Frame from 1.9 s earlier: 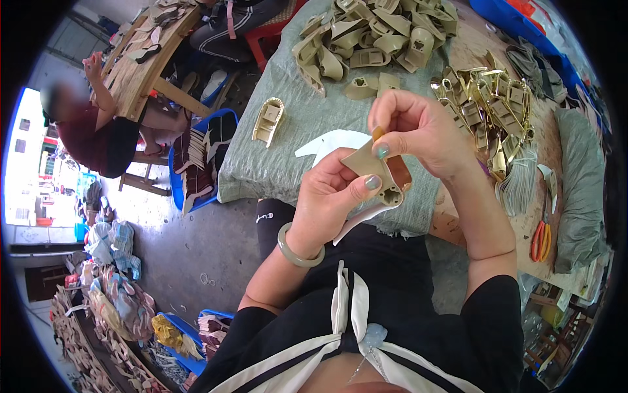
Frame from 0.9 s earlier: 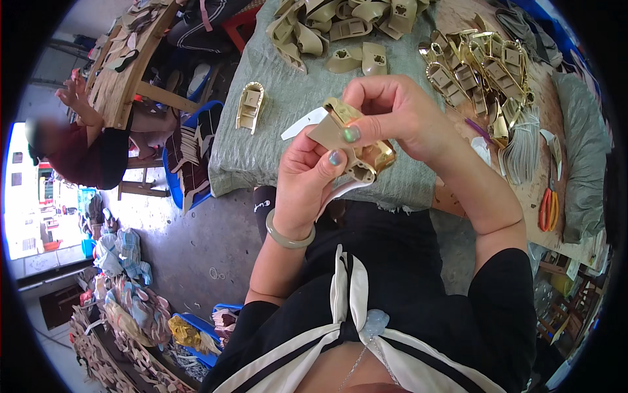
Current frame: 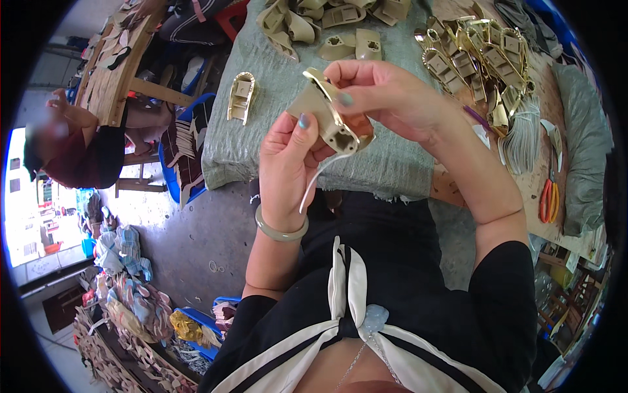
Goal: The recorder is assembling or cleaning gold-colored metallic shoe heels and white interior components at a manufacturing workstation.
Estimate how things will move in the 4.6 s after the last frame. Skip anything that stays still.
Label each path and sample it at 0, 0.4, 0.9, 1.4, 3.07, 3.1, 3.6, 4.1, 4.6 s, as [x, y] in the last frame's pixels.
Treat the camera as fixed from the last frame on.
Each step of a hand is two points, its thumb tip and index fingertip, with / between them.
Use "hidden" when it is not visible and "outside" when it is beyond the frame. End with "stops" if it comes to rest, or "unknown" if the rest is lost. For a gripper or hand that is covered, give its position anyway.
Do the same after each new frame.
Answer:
beige plastic shoe heel: [324, 116] [330, 115] [317, 103] [312, 103] [326, 129] [327, 129] [341, 86] [342, 88] [334, 86]
gold heel cover with white backing: [353, 140] [356, 144] [345, 134] [345, 133] [330, 166] [331, 166] [345, 138] [331, 133] [329, 129]
left hand: [301, 115]/[324, 101] [304, 113]/[323, 99] [298, 105]/[313, 90] [287, 111]/[305, 92] [304, 132]/[308, 91] [301, 130]/[308, 91] [371, 175]/[329, 98] [334, 147]/[323, 94] [305, 115]/[309, 80]
right hand: [345, 127]/[328, 101] [334, 105]/[321, 96] [326, 99]/[308, 83] [342, 105]/[304, 80] [347, 116]/[345, 105] [347, 114]/[346, 104] [368, 59]/[349, 42] [358, 66]/[337, 59] [358, 63]/[354, 73]

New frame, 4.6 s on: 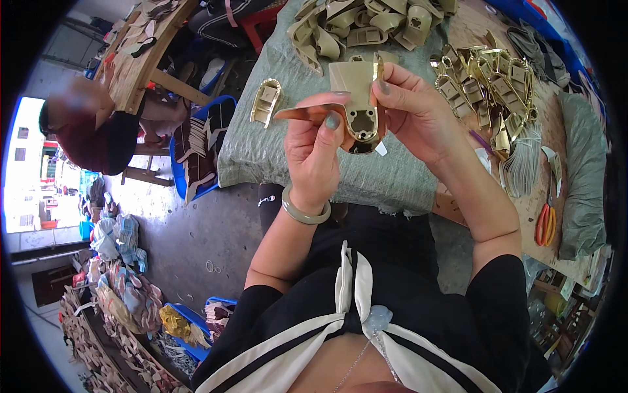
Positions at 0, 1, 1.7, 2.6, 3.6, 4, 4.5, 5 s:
beige plastic shoe heel: [356, 98] [353, 145] [340, 135] [338, 120] [337, 110] [329, 112] [344, 122] [370, 164]
gold heel cover with white backing: [348, 135] [347, 163] [347, 159] [352, 145] [347, 138] [340, 123] [345, 124] [376, 176]
left hand: [329, 120]/[335, 90] [344, 143]/[347, 106] [319, 127]/[338, 113] [339, 131]/[338, 108] [322, 111]/[339, 94] [358, 134]/[315, 94] [351, 141]/[339, 108] [360, 149]/[374, 136]
right hand: [379, 80]/[374, 88] [364, 132]/[366, 128] [355, 124]/[358, 122] [353, 109]/[354, 109] [355, 99]/[350, 100] [349, 112]/[339, 111] [350, 122]/[352, 110] [347, 127]/[348, 141]

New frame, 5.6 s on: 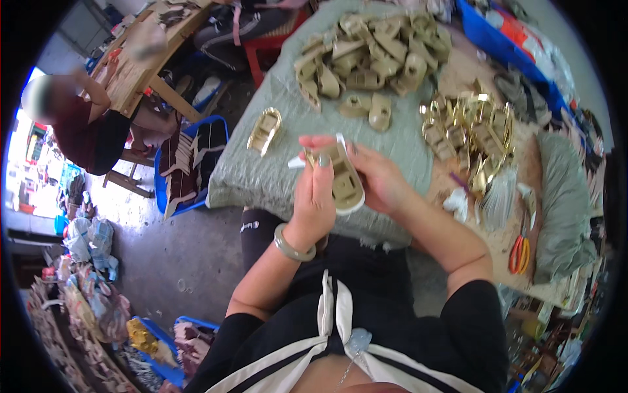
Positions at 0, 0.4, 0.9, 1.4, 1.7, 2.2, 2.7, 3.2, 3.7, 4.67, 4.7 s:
beige plastic shoe heel: [341, 177] [353, 184] [351, 182] [350, 181] [331, 163] [345, 199] [341, 200] [349, 234] [344, 252] [339, 234] [340, 234]
gold heel cover with white backing: [350, 189] [359, 191] [358, 196] [355, 195] [335, 166] [350, 190] [347, 189] [361, 217] [360, 237] [354, 218] [355, 218]
left hand: [317, 160]/[341, 153] [350, 181]/[346, 167] [353, 173]/[356, 178] [341, 162]/[362, 160] [340, 168]/[340, 149] [321, 181]/[353, 177] [337, 188]/[355, 189] [352, 216]/[371, 237] [353, 239]/[361, 255] [350, 219]/[358, 241] [350, 220]/[358, 241]
right hand: [348, 147]/[311, 146] [355, 167]/[335, 167] [357, 152]/[338, 158] [352, 157]/[330, 157] [358, 144]/[339, 138] [357, 169]/[345, 165] [351, 184]/[346, 173] [371, 257]/[316, 210] [353, 274]/[318, 235] [352, 254]/[325, 213] [351, 254]/[326, 214]

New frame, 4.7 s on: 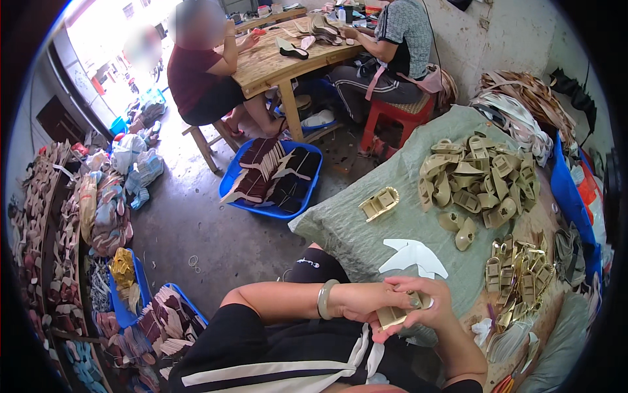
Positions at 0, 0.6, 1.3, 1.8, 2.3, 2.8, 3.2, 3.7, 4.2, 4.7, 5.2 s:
beige plastic shoe heel: [399, 310] [413, 304] [428, 280] [423, 276] [426, 276] [409, 267] [412, 273] [423, 269] [495, 262] [501, 275] [501, 275]
gold heel cover with white backing: [417, 304] [421, 295] [437, 276] [431, 271] [428, 265] [411, 256] [414, 262] [424, 258] [496, 257] [501, 269] [501, 269]
left hand: [411, 304]/[408, 321] [422, 281]/[423, 309] [430, 253]/[439, 273] [421, 245]/[437, 256] [418, 253]/[432, 254] [397, 237]/[414, 244] [404, 245]/[415, 241] [422, 253]/[433, 251] [418, 298]/[431, 284] [383, 262]/[397, 255] [391, 231]/[405, 223]
right hand: [403, 329]/[397, 290] [405, 315]/[407, 269] [462, 251]/[424, 248] [444, 250]/[421, 247] [439, 260]/[428, 247] [420, 257]/[420, 235] [413, 270]/[415, 245] [472, 267]/[475, 248] [494, 275]/[496, 261] [417, 256]/[417, 240] [416, 263]/[420, 262]

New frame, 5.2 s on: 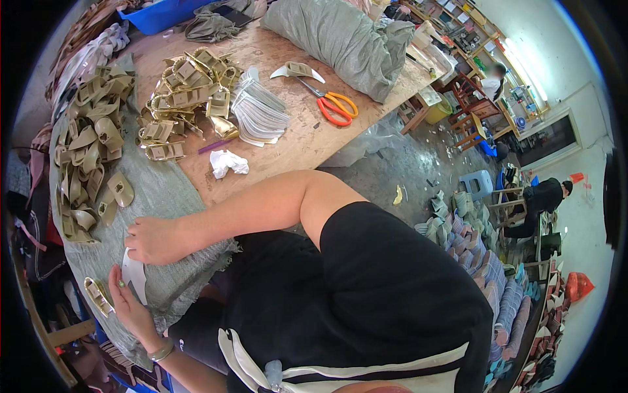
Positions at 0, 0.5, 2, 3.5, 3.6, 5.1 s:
beige plastic shoe heel: [121, 189] [121, 189] [121, 189] [102, 244] [98, 242] [86, 260]
gold heel cover with white backing: [133, 272] [138, 303] [143, 290] [133, 280] [130, 278] [116, 260]
left hand: [121, 287]/[114, 269] [123, 291]/[113, 276] [116, 319]/[120, 307] [114, 306]/[112, 276] [112, 304]/[110, 275] [105, 292]/[98, 266]
right hand: [146, 259]/[146, 252] [147, 308]/[142, 311] [155, 320]/[170, 317] [122, 256]/[85, 242] [117, 252]/[80, 232] [98, 250]/[78, 235]

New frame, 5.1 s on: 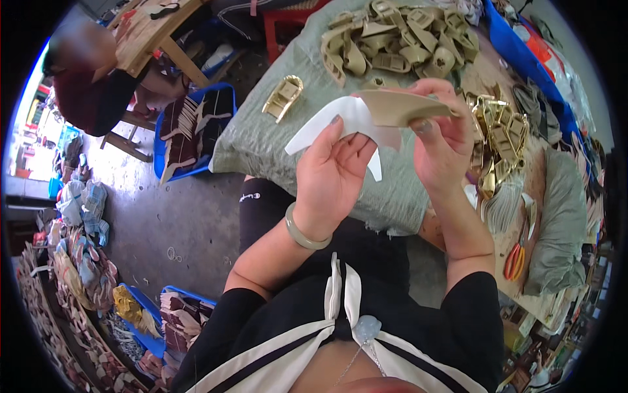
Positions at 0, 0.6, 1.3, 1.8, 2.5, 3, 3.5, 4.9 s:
beige plastic shoe heel: [400, 108] [367, 125] [363, 124] [360, 124] [363, 159] [361, 152] [333, 145] [348, 130]
gold heel cover with white backing: [345, 116] [333, 121] [329, 121] [326, 121] [319, 130] [319, 131] [324, 109] [341, 170]
left hand: [333, 121]/[356, 105] [324, 124]/[351, 111] [319, 124]/[348, 112] [318, 124]/[347, 113] [323, 138]/[352, 103] [324, 140]/[356, 144] [313, 142]/[319, 115] [331, 134]/[339, 118]
right hand: [413, 123]/[431, 100] [373, 131]/[378, 114] [367, 134]/[373, 119] [365, 132]/[370, 119] [369, 173]/[374, 173] [371, 172]/[376, 169] [357, 172]/[356, 172] [431, 122]/[405, 74]

